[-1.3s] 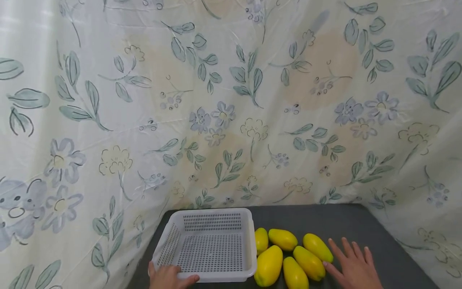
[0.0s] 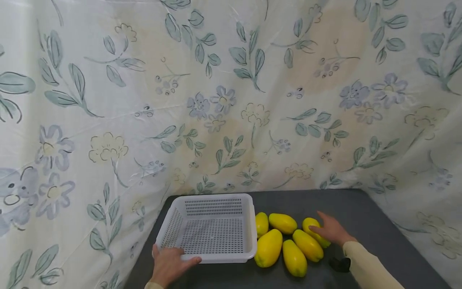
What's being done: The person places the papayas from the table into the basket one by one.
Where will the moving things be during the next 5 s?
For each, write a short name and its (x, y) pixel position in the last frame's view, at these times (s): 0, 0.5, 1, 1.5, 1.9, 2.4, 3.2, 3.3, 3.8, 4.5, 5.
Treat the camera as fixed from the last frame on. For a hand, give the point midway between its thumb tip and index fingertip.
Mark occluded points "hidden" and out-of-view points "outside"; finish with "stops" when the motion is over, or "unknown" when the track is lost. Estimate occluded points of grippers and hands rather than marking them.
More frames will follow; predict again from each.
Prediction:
yellow papaya: (315, 231) (315, 231) (314, 230) (311, 221) (291, 214) (273, 214) (226, 228) (225, 229) (222, 246) (226, 241) (226, 241)
right hand: (316, 221) (311, 224) (312, 224) (310, 213) (290, 205) (271, 204) (223, 221) (223, 222) (221, 235) (224, 227) (262, 209)

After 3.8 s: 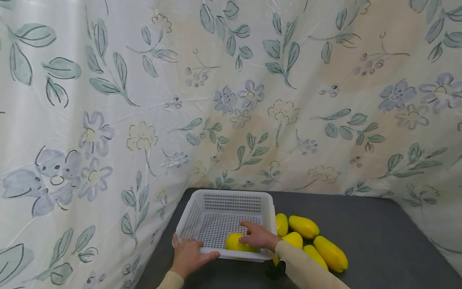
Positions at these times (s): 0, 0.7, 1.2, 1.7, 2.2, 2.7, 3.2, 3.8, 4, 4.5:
right hand: (240, 233) (244, 225) (285, 211) (344, 216) (358, 222) (347, 227) (333, 239) (327, 246) stops

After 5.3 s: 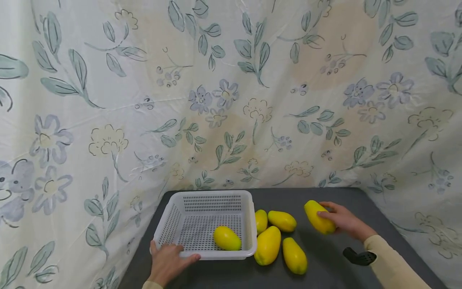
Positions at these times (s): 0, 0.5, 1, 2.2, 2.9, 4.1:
yellow papaya: (320, 218) (320, 217) (312, 216) (242, 221) (218, 222) (218, 222)
right hand: (321, 208) (322, 209) (311, 207) (242, 215) (244, 216) (279, 216)

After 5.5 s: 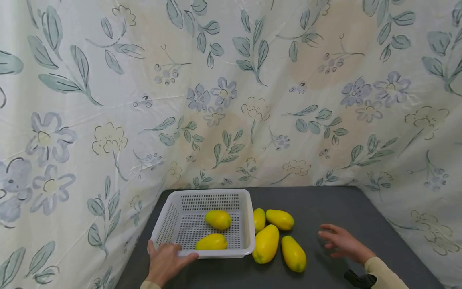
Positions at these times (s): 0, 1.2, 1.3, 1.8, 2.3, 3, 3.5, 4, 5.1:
yellow papaya: (293, 254) (292, 254) (292, 254) (293, 253) (304, 238) (309, 232) (304, 230) (268, 221) (235, 235)
right hand: (322, 231) (291, 242) (291, 243) (291, 242) (303, 226) (308, 220) (302, 218) (266, 212) (245, 217)

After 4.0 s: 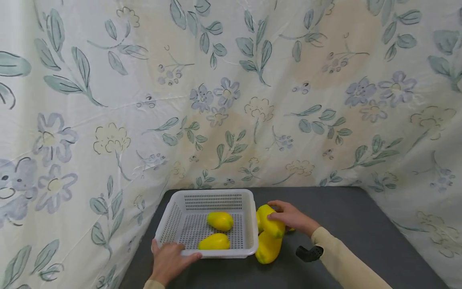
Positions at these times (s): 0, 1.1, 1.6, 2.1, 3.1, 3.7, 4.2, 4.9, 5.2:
yellow papaya: (271, 222) (238, 234) stops
right hand: (269, 212) (248, 217) (251, 217) (259, 217) (313, 227) (322, 232) (322, 233) (294, 231) (279, 233)

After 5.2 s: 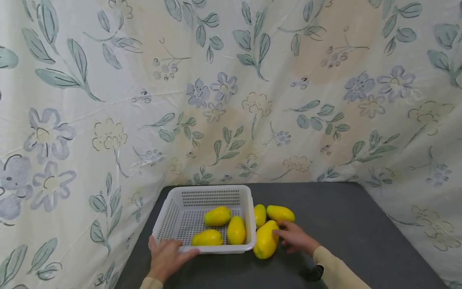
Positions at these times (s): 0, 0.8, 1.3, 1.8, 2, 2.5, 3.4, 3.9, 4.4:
large yellow papaya: (266, 239) (265, 238) (266, 239) (276, 238) (288, 228) (317, 224) (321, 228) (310, 224) (266, 210)
right hand: (277, 229) (269, 225) (270, 227) (281, 223) (295, 215) (326, 211) (331, 216) (318, 211) (271, 198)

